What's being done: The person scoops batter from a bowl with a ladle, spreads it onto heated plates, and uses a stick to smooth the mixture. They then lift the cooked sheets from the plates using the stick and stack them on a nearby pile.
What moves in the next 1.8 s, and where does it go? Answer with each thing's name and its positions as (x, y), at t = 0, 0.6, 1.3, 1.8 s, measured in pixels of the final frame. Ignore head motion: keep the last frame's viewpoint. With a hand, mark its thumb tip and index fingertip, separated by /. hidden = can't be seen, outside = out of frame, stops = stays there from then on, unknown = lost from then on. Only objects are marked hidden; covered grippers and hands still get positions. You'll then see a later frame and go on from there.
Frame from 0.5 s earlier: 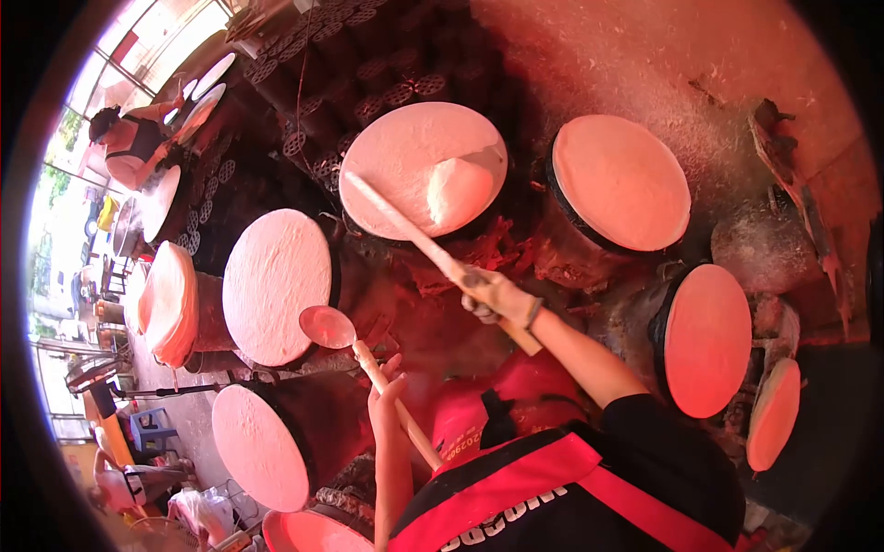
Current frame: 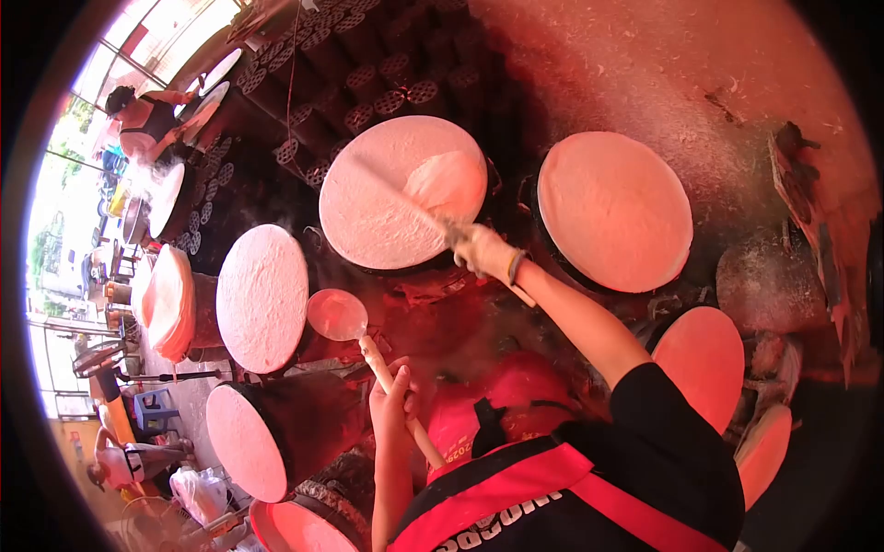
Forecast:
metal ladle with wooden handle: (376, 363) (389, 341) (367, 292) (339, 333)
long flat wooden stick: (441, 228) (471, 214) (443, 262) (480, 325)
left hand: (402, 372)/(404, 362) (400, 351)/(404, 352) (371, 287)/(381, 290) (350, 342)/(350, 347)
right hand: (453, 235)/(447, 222) (486, 229)/(481, 218) (480, 285)/(471, 274) (484, 362)/(491, 337)

